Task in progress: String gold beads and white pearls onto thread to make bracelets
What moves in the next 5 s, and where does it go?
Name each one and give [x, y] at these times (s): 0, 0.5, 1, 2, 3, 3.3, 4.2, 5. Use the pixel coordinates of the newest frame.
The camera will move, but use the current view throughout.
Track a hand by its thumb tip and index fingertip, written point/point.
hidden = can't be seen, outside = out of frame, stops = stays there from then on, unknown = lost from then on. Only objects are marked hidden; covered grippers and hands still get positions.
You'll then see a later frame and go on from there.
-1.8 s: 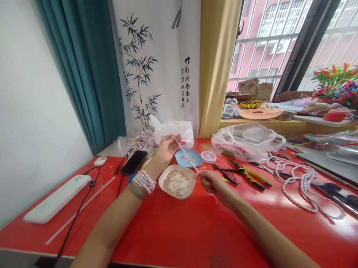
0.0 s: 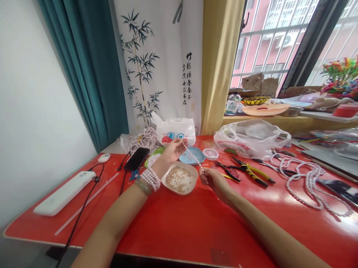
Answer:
pearl and gold bead strand: [193, 156] [191, 154] [189, 154] [193, 160] [180, 147] [181, 148] [182, 147] [186, 149]
left hand: [182, 140]/[180, 140] [183, 139]/[182, 139] [189, 139]/[190, 139] [200, 146]/[201, 147] [170, 127]/[168, 128] [169, 130]/[168, 130] [170, 131]/[168, 131] [174, 133]/[171, 133]
right hand: [198, 168]/[193, 169] [198, 168]/[194, 171] [202, 165]/[198, 164] [199, 139]/[199, 144] [192, 156]/[186, 160] [191, 163]/[186, 165] [190, 158]/[187, 162] [190, 158]/[186, 158]

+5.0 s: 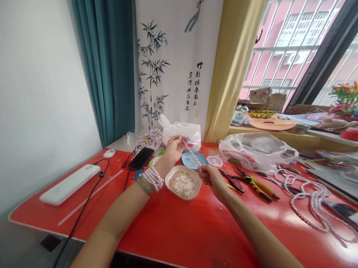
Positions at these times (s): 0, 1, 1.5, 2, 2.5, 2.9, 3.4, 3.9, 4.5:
pearl and gold bead strand: [193, 154] [195, 156] [197, 158] [200, 159] [202, 160] [204, 162] [204, 163] [206, 165] [209, 172]
left hand: [182, 137]/[180, 137] [187, 140]/[185, 140] [190, 141]/[188, 141] [193, 142]/[192, 142] [194, 144]/[193, 144] [198, 146]/[194, 146] [200, 148]/[196, 148] [201, 148]/[198, 148] [204, 151]/[200, 151]
right hand: [196, 164]/[192, 164] [198, 165]/[194, 164] [198, 165]/[195, 163] [200, 163]/[196, 163] [202, 162]/[197, 163] [202, 163]/[197, 162] stops

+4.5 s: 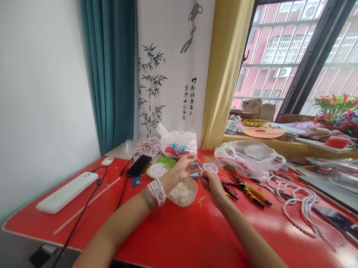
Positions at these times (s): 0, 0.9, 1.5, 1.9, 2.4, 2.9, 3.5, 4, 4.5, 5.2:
pearl and gold bead strand: [204, 179] [206, 186] [206, 187] [204, 186] [199, 187] [205, 186] [207, 184] stops
left hand: [198, 158]/[195, 158] [200, 160]/[196, 159] [200, 163]/[197, 162] [204, 165]/[201, 165] [206, 174]/[205, 176] [186, 158]/[186, 159] [171, 158]/[173, 159] [169, 161]/[171, 162] [168, 162]/[169, 164] [186, 161]/[188, 163]
right hand: [198, 169]/[195, 167] [196, 171]/[194, 169] [196, 172]/[194, 172] [200, 168]/[197, 168] [205, 165]/[204, 168] [209, 162]/[210, 163] [207, 162]/[208, 167] [206, 162]/[205, 166] [208, 159]/[210, 167] [208, 160]/[209, 165]

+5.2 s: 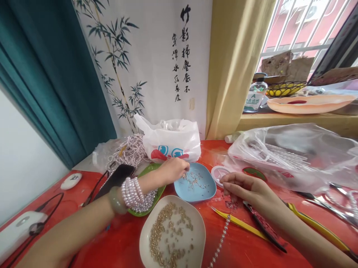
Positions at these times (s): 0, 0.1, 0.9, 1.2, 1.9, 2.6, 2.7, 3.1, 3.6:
pearl and gold bead strand: [222, 240] [221, 239] [226, 237] [228, 239] [228, 246] stops
left hand: [183, 170]/[187, 172] [188, 169]/[193, 171] [197, 172]/[198, 174] [201, 172]/[199, 172] [203, 183]/[200, 183] [206, 187]/[201, 184] stops
right hand: [222, 182]/[222, 186] [223, 182]/[225, 189] [226, 181]/[227, 187] [225, 183]/[226, 190] [220, 206]/[225, 221] [218, 204]/[220, 217] [218, 205]/[221, 218] [217, 206]/[220, 218] [215, 203]/[219, 216]

